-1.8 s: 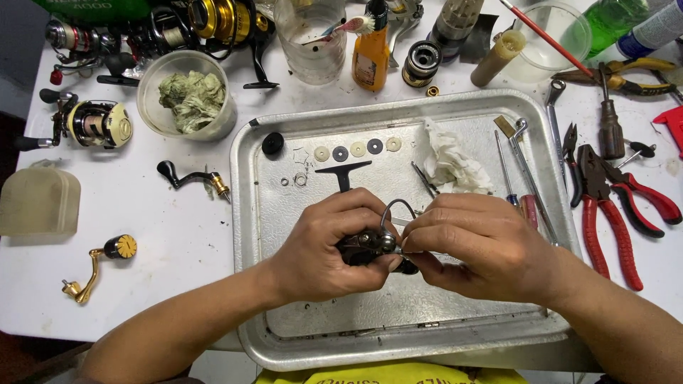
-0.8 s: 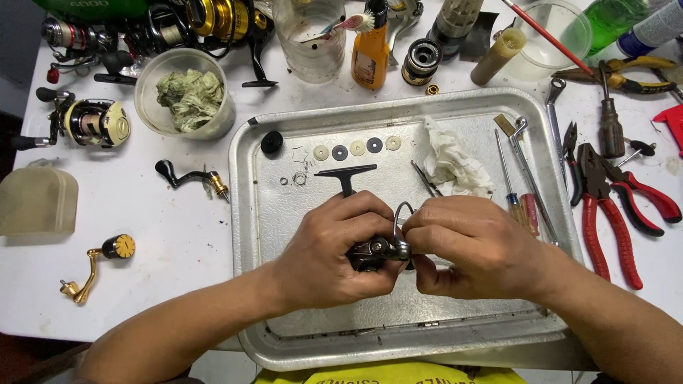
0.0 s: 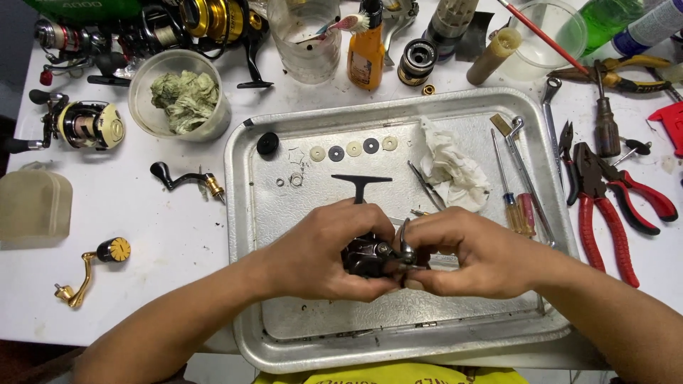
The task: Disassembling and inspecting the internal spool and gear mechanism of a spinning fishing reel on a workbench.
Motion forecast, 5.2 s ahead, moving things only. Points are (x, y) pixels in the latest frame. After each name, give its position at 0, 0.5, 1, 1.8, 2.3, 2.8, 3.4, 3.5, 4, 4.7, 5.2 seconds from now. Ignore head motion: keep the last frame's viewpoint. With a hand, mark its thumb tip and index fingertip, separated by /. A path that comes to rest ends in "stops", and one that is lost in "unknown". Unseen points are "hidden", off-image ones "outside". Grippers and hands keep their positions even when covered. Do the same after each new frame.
black spinning reel body: (356, 252) (358, 266) (363, 246) (357, 229) (352, 249) (355, 246) (354, 239) (353, 238) (347, 236) (351, 245) (348, 246)
black reel rotor with bail wire: (382, 256) (383, 271) (388, 246) (381, 227) (377, 253) (382, 248) (379, 242) (378, 240) (372, 239) (376, 247) (375, 249)
small metal ratchet washer: hidden hidden hidden hidden (400, 278) (406, 266) (412, 253) (413, 251) (405, 247) hidden hidden
left hand: (394, 289)/(389, 248) (384, 299)/(398, 274) (396, 266)/(399, 240) (392, 251)/(389, 222) (389, 295)/(389, 252) (388, 277)/(398, 249) (390, 272)/(391, 238) (391, 271)/(393, 233) (388, 268)/(384, 228) (393, 277)/(387, 239) (398, 276)/(385, 239)
right hand: (408, 282)/(396, 281) (412, 304)/(401, 304) (393, 250)/(405, 258) (364, 220)/(394, 243) (430, 289)/(384, 277) (415, 259)/(403, 272) (425, 256)/(411, 266) (439, 259)/(405, 242) (420, 264)/(405, 246) (397, 272)/(399, 240) (403, 266)/(407, 241)

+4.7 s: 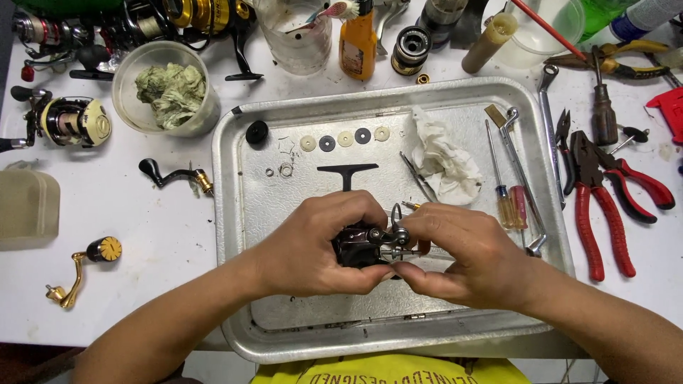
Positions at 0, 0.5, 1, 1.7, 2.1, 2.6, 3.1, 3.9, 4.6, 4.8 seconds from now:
black spinning reel body: (346, 242) (342, 243) (345, 244) (344, 235) (343, 233) (337, 225) (284, 188) (273, 176) (232, 155) (228, 154)
black reel rotor with bail wire: (371, 244) (370, 246) (373, 246) (376, 243) (373, 241) (364, 228) (312, 189) (297, 176) (261, 154) (257, 151)
small metal ratchet washer: hidden hidden hidden hidden (413, 240) (420, 215) (406, 207) hidden hidden (361, 165)
left hand: (388, 274)/(382, 236) (393, 274)/(380, 236) (390, 268)/(381, 233) (382, 251)/(375, 230) (383, 252)/(376, 229) (378, 243)/(368, 216) (330, 208)/(319, 175) (318, 199)/(309, 161) (286, 175)/(265, 141) (284, 175)/(261, 138)
right hand: (393, 269)/(395, 236) (399, 263)/(403, 237) (410, 250)/(412, 239) (404, 238)/(409, 242) (417, 237)/(420, 242) (423, 212)/(419, 227) (409, 212)/(412, 212) (378, 165)/(373, 157) (376, 170)/(369, 161) (394, 179)/(370, 164)

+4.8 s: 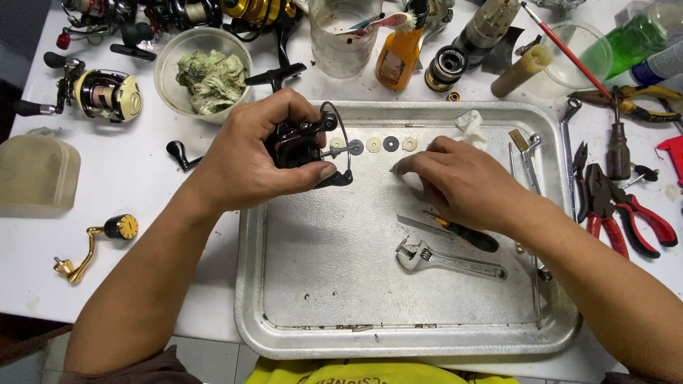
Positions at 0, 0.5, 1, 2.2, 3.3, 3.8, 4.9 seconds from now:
black spinning reel body: (282, 144) (282, 146) (286, 147) (322, 176) (320, 161) (334, 175) (318, 152)
black reel rotor with bail wire: (309, 145) (309, 148) (312, 148) (344, 179) (348, 175) (361, 179) (337, 153)
crumpled white tissue: (471, 126) (471, 126) (471, 126) (471, 126) (471, 126) (471, 126) (515, 207)
small metal ratchet washer: (392, 172) (376, 172) (360, 178) hidden (369, 178) stops
left hand: (332, 171)/(315, 133) (332, 172)/(317, 137) (334, 174)/(319, 137) (367, 212)/(357, 166) (350, 152)/(354, 146) (376, 183)/(368, 158) (316, 116)/(333, 120)
right hand: (421, 189)/(399, 171) (410, 192)/(379, 170) (388, 192)/(363, 173) (376, 197)/(375, 168) (406, 150)/(403, 145) (374, 196)/(386, 177) (467, 183)/(473, 171)

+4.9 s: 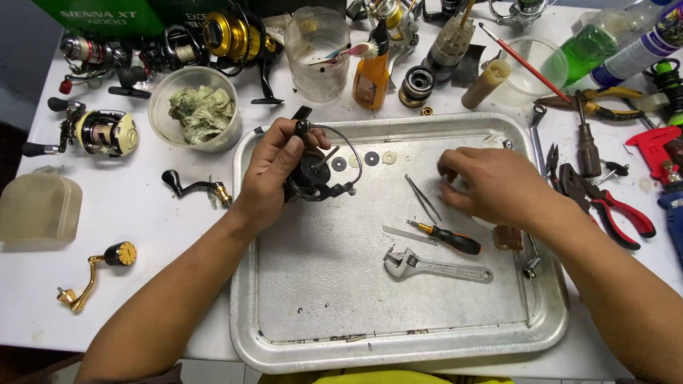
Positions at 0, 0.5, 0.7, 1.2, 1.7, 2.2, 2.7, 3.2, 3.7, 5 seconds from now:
black spinning reel body: (299, 171) (299, 171) (299, 169) (289, 165) (277, 167) (275, 167) (276, 166) (276, 166) (282, 168) (308, 185)
black reel rotor with bail wire: (316, 171) (313, 172) (313, 171) (303, 165) (290, 156) (288, 156) (289, 156) (290, 156) (295, 158) (331, 192)
crumpled white tissue: (486, 208) (475, 176) stops
small metal ratchet washer: (351, 192) (351, 192) (351, 192) (340, 191) (328, 190) (306, 186) (310, 186) (315, 186) (319, 186) hidden
left hand: (294, 138)/(311, 141) (292, 141)/(310, 145) (290, 141)/(310, 145) (280, 135)/(301, 137) (258, 122)/(282, 125) (257, 121)/(280, 125) (259, 123)/(281, 127) (259, 125)/(279, 127) (266, 125)/(285, 129) (340, 180)/(340, 164)
right hand: (445, 190)/(450, 178) (381, 192)/(380, 177) (371, 190)/(371, 174) (352, 187)/(354, 175) (362, 201)/(332, 190) (351, 200)/(312, 186) (353, 186)/(333, 172) (331, 185)/(333, 181) (395, 202)/(375, 192) (350, 197)/(350, 184)

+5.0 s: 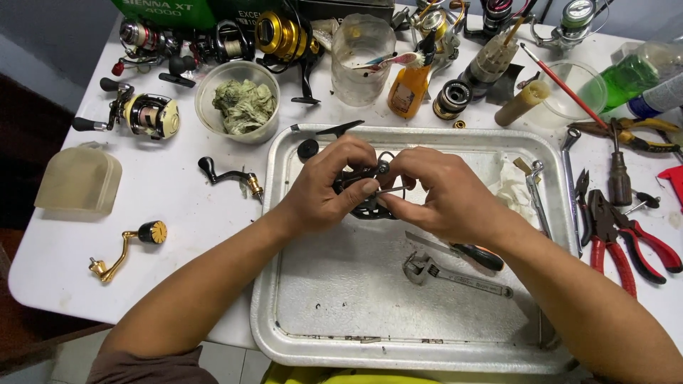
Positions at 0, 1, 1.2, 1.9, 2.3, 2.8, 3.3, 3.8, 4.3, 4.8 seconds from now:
black spinning reel body: (344, 183) (339, 180) (330, 170) (313, 153) (310, 153) (335, 179) (338, 183) (345, 184) (353, 185) (353, 236)
black reel rotor with bail wire: (365, 192) (361, 186) (352, 176) (334, 161) (331, 161) (356, 186) (361, 187) (370, 184) (380, 181) (428, 153)
small metal rotor nut: (378, 192) (398, 183) (412, 173) hidden hidden hidden hidden hidden hidden (374, 185)
left hand: (376, 181)/(376, 167) (373, 180)/(374, 163) (361, 169)/(359, 153) (330, 137)/(332, 132) (325, 134)/(327, 130) (364, 176)/(363, 160) (367, 184)/(368, 163) (363, 176)/(363, 146) (347, 169)/(359, 134) (390, 254)/(390, 242)
right hand: (382, 199)/(383, 187) (399, 187)/(405, 177) (410, 177)/(418, 165) (380, 191)/(384, 180) (376, 193)/(381, 181) (387, 194)/(384, 162) (374, 201)/(379, 165) (361, 226)/(376, 124) (377, 219)/(384, 136) (426, 187)/(441, 91)

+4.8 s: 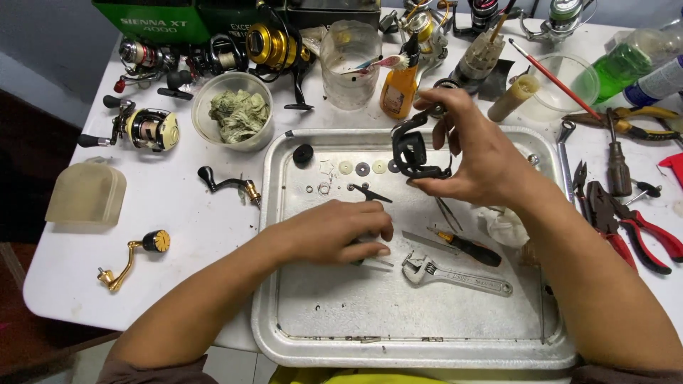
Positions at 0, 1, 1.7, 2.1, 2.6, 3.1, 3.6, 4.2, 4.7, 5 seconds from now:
black spinning reel body: (347, 237) (364, 235) stops
black reel rotor with bail wire: (416, 151) (419, 156) (372, 134) (382, 156) (378, 163) (367, 163) (364, 186) (358, 184) (359, 173) (376, 167)
crumpled white tissue: (504, 224) (504, 224) (504, 224) (506, 208) (462, 150) (466, 153) (379, 145) (375, 171) (485, 166) (524, 229)
left hand: (384, 253)/(385, 241) (401, 236)/(387, 207) (371, 161)/(364, 129) (381, 183)/(376, 141) (381, 187)/(375, 145) (384, 189)/(379, 142) (373, 170)/(383, 149) (370, 168)/(383, 154) (363, 146)/(376, 145) (365, 186)/(380, 151)
right hand: (417, 185)/(424, 91) (417, 193)/(420, 97) (491, 195)/(504, 144) (526, 213)/(518, 209) (451, 196)/(483, 176) (478, 168)/(485, 156) (417, 156)/(399, 141) (397, 171)/(379, 144) (500, 158)/(510, 148) (541, 192)/(529, 155)

